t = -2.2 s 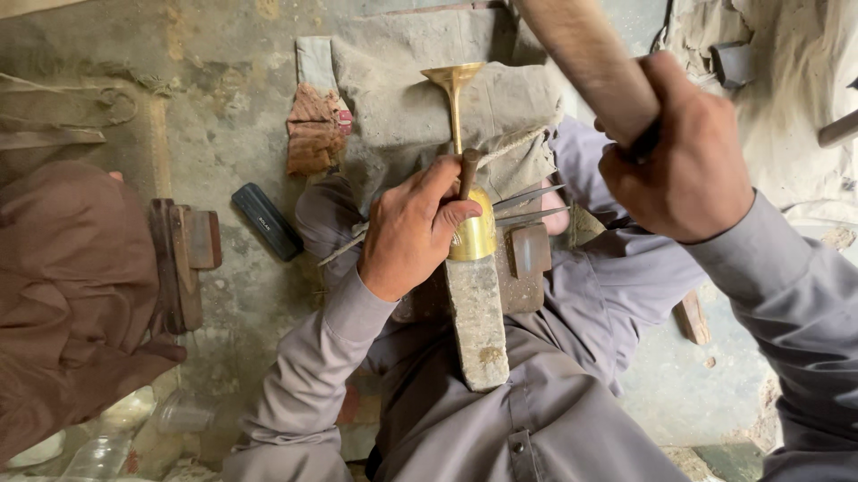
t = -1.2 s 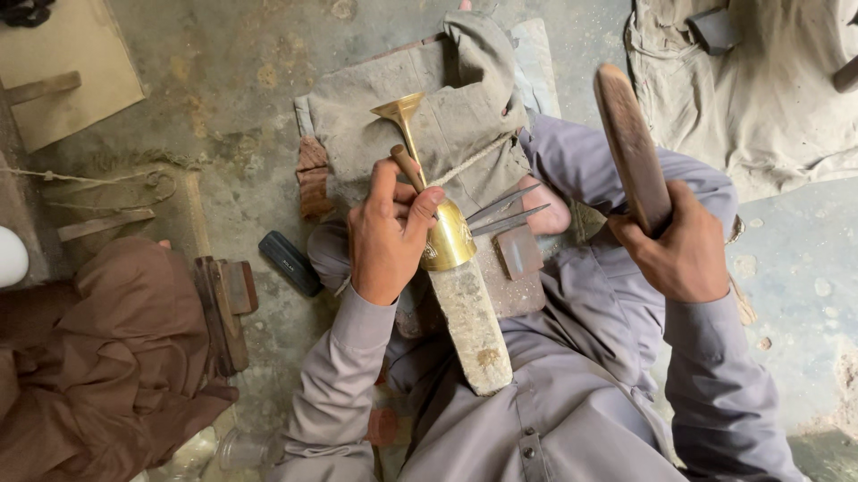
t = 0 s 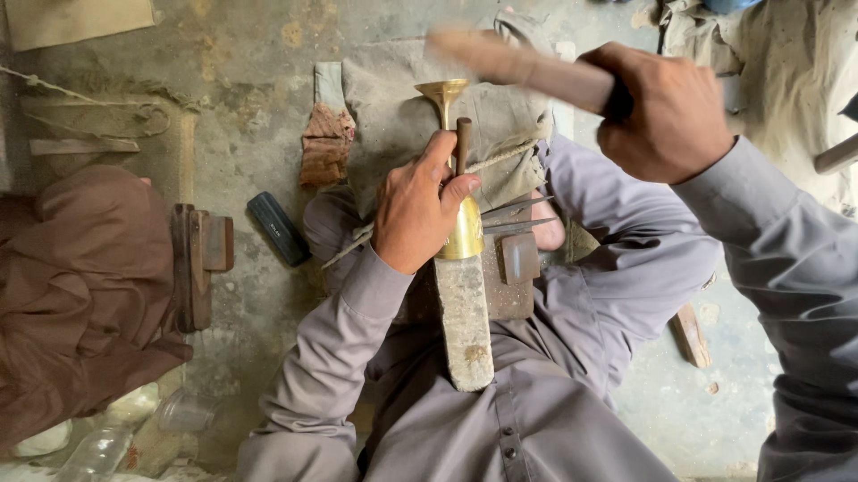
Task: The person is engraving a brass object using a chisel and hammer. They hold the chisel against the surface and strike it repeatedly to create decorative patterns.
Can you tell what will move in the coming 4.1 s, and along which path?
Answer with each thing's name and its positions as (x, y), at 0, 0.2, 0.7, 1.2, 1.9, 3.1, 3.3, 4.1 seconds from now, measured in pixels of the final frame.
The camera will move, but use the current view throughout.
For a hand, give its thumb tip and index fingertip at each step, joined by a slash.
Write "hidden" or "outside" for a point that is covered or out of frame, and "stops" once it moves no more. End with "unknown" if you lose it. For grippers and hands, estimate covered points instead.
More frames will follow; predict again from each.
wooden mallet stick: (570, 83) (580, 101) (574, 95) (585, 94) (638, 105) (659, 148) (665, 152) (583, 56)
small engraving chisel: (463, 150) (462, 152) (457, 164) (450, 172) (449, 192) (414, 180) (408, 178) (455, 145)
left hand: (479, 177)/(453, 147) (479, 181)/(453, 151) (479, 186)/(449, 162) (476, 189)/(447, 181) (477, 196)/(446, 199) (489, 212)/(466, 203) (438, 185)/(417, 184) (477, 171)/(448, 162)
right hand: (600, 117)/(587, 67) (616, 118)/(586, 82) (604, 112)/(574, 73) (608, 99)/(580, 68) (642, 98)/(616, 78) (665, 132)/(654, 112) (700, 163)/(699, 111) (571, 120)/(580, 71)

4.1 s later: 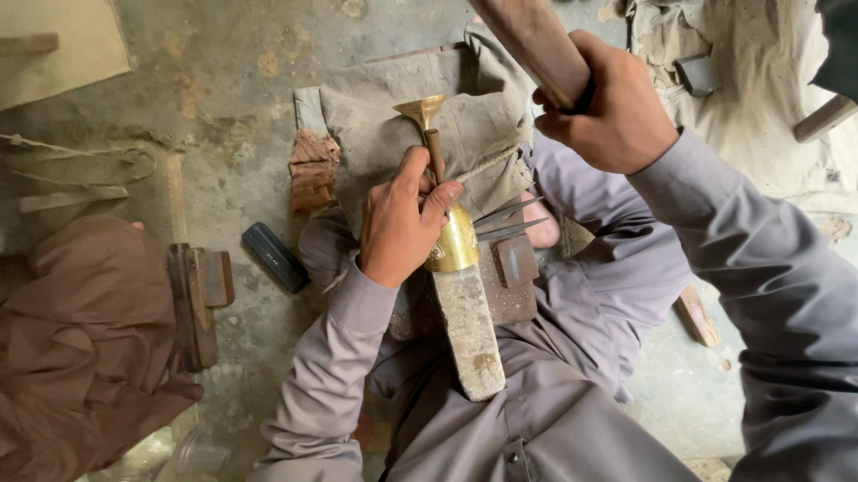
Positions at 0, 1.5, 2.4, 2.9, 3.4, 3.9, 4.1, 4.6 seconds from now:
wooden mallet stick: (550, 56) (595, 111) (583, 174) (576, 193) (570, 130) (519, 102) (501, 92) (506, 121)
small engraving chisel: (436, 158) (475, 177) (480, 206) (453, 197) (432, 191) (429, 195) (421, 197) (424, 219)
left hand: (460, 181)/(431, 175) (486, 208)/(463, 179) (483, 227)/(479, 195) (466, 204)/(458, 189) (456, 203)/(436, 198) (455, 207)/(432, 203) (450, 208)/(430, 209) (455, 222)/(431, 231)
right hand: (547, 120)/(549, 71) (596, 170)/(595, 137) (596, 201)/(601, 169) (601, 212)/(602, 182) (600, 168)/(597, 102) (561, 115)/(532, 93) (565, 113)/(539, 80) (550, 133)/(538, 101)

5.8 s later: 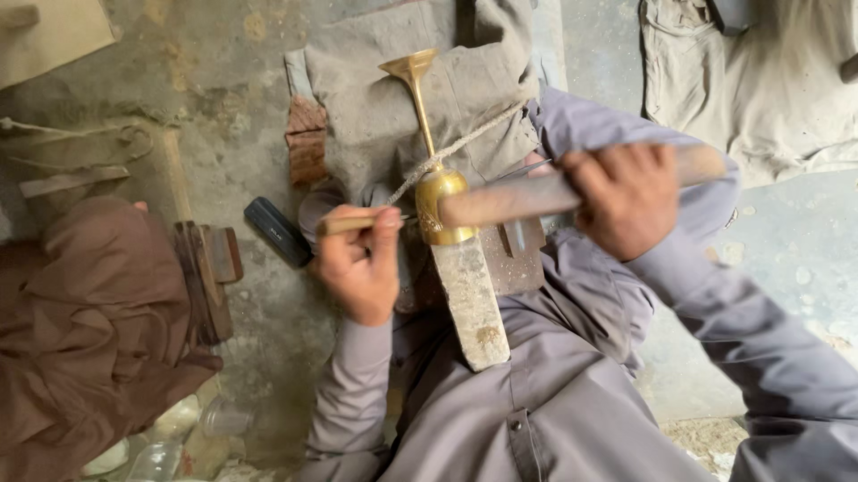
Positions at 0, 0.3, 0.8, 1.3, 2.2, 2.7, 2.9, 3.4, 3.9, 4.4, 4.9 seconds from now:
wooden mallet stick: (576, 190) (533, 218) (579, 212) (609, 171) (670, 61) (631, 111) (659, 82) (605, 175) (610, 211) (656, 171) (583, 119)
small engraving chisel: (362, 222) (358, 223) (356, 228) (344, 222) (464, 161) (472, 169) (475, 175) (484, 192) (484, 216) (434, 192) (452, 191)
metal divider compass: (509, 174) (497, 187) (525, 189) (524, 186) stops
left hand: (391, 218)/(374, 216) (383, 219)/(363, 216) (384, 219)/(363, 218) (369, 214)/(352, 210) (480, 187)/(460, 143) (484, 204)/(463, 164) (479, 207)/(469, 166) (484, 216)/(494, 168) (473, 221)/(486, 200) (462, 206)/(437, 192) (474, 202)/(444, 200)
right hand: (581, 183)/(570, 155) (543, 224)/(536, 197) (584, 204)/(582, 179) (554, 167)/(568, 148) (629, 146)/(649, 96) (637, 158)/(624, 120) (634, 170)/(623, 129) (626, 187)/(632, 158) (631, 219)/(642, 201) (623, 221)/(645, 192) (600, 120)/(612, 87)

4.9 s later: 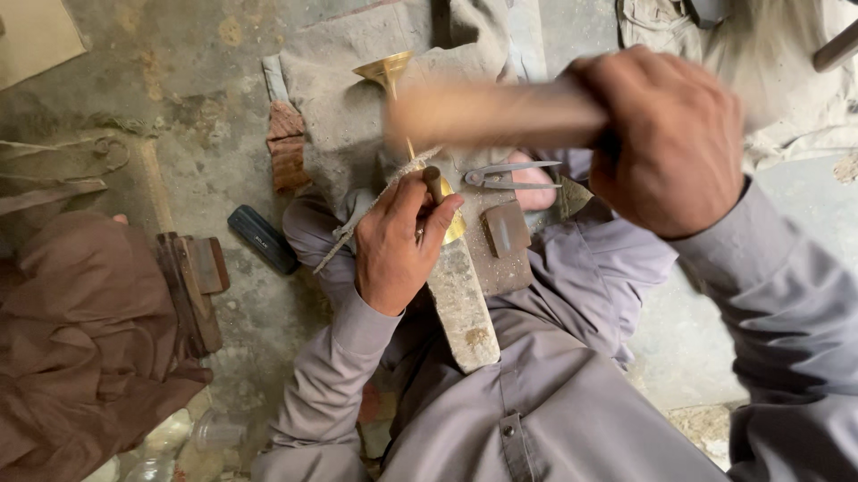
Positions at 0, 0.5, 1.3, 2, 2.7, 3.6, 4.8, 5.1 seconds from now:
wooden mallet stick: (563, 114) (584, 93) (603, 203) (587, 163) (588, 126) (623, 85) (461, 127) (454, 117)
small engraving chisel: (436, 189) (455, 177) (488, 153) (478, 174) (439, 180) (442, 183) (402, 192) (400, 192)
left hand: (458, 199)/(428, 197) (478, 201)/(449, 182) (497, 187)/(488, 144) (480, 203)/(474, 161) (457, 201)/(432, 168) (456, 208)/(439, 169) (427, 198)/(415, 199) (420, 193)/(413, 197)
right hand: (580, 115)/(591, 82) (615, 127)/(606, 84) (610, 232)/(613, 190) (614, 189)/(619, 137) (645, 146)/(595, 88) (622, 144)/(602, 79) (474, 101)/(446, 89) (470, 90)/(396, 82)

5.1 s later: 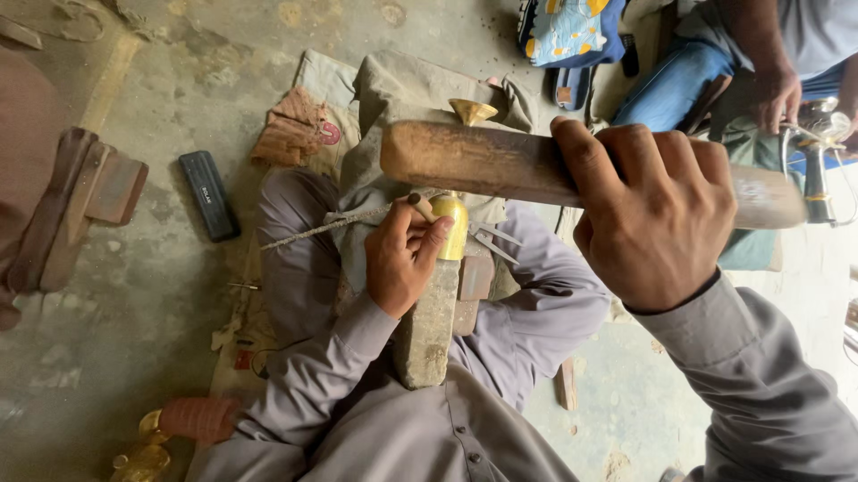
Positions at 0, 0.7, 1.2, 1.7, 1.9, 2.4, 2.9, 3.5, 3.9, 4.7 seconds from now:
wooden mallet stick: (583, 171) (624, 175) (610, 162) (619, 179) (620, 184) (642, 244) (622, 228) (607, 200) (631, 196) (616, 176)
small engraving chisel: (425, 210) (440, 210) (461, 206) (476, 199) (489, 201) (514, 203) (515, 207) (509, 200) (481, 195) (471, 194)
left hand: (447, 219)/(431, 220) (466, 216)/(447, 214) (479, 219)/(463, 207) (488, 219)/(473, 195) (496, 222)/(482, 195) (511, 229)/(521, 185) (511, 232)/(519, 196) (506, 227)/(509, 189) (494, 215)/(475, 188) (487, 211)/(467, 197)
right hand: (599, 160)/(564, 125) (597, 157)/(574, 136) (635, 178)/(627, 130) (630, 194)/(625, 165) (637, 202)/(624, 178) (656, 260)/(655, 223) (619, 256)/(620, 221) (620, 216)/(624, 184) (620, 185)/(620, 165) (622, 181)/(621, 154)

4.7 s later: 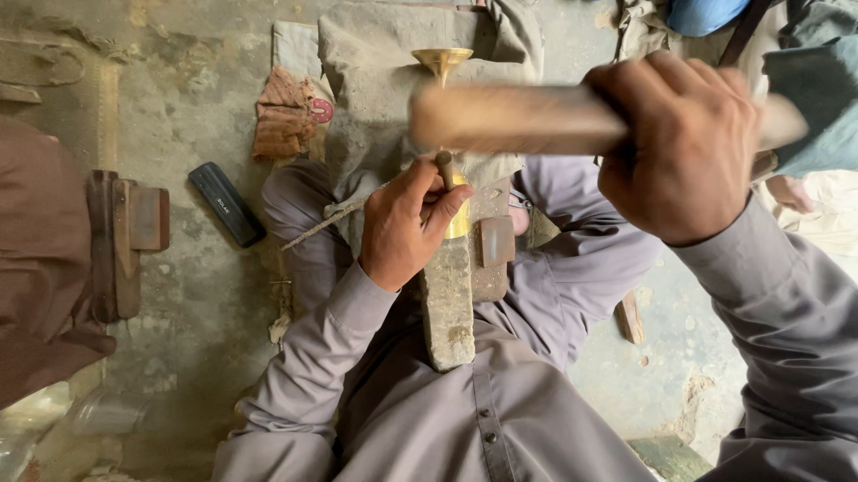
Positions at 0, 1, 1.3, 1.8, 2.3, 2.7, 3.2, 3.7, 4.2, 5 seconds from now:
wooden mallet stick: (603, 120) (672, 148) (648, 126) (550, 165) (553, 162) (636, 121) (566, 146) (555, 146) (567, 119) (559, 158)
small engraving chisel: (446, 174) (495, 185) (494, 185) (491, 195) (492, 192) (492, 184) (491, 180) (488, 184) (486, 182) (478, 186)
left hand: (467, 189)/(444, 177) (503, 211)/(494, 174) (501, 210)/(488, 178) (501, 212)/(483, 185) (498, 213)/(482, 186) (500, 211)/(485, 179) (500, 211)/(484, 180) (498, 211)/(491, 180) (497, 209)/(487, 185) (493, 205)/(488, 175)
right hand: (614, 124)/(604, 92) (613, 212)/(637, 182) (596, 196)/(611, 164) (591, 186)/(597, 155) (589, 192)/(598, 159) (593, 184)/(614, 153) (594, 182)/(603, 150) (589, 179)/(597, 146) (583, 176)/(593, 146) (592, 171)/(603, 141)

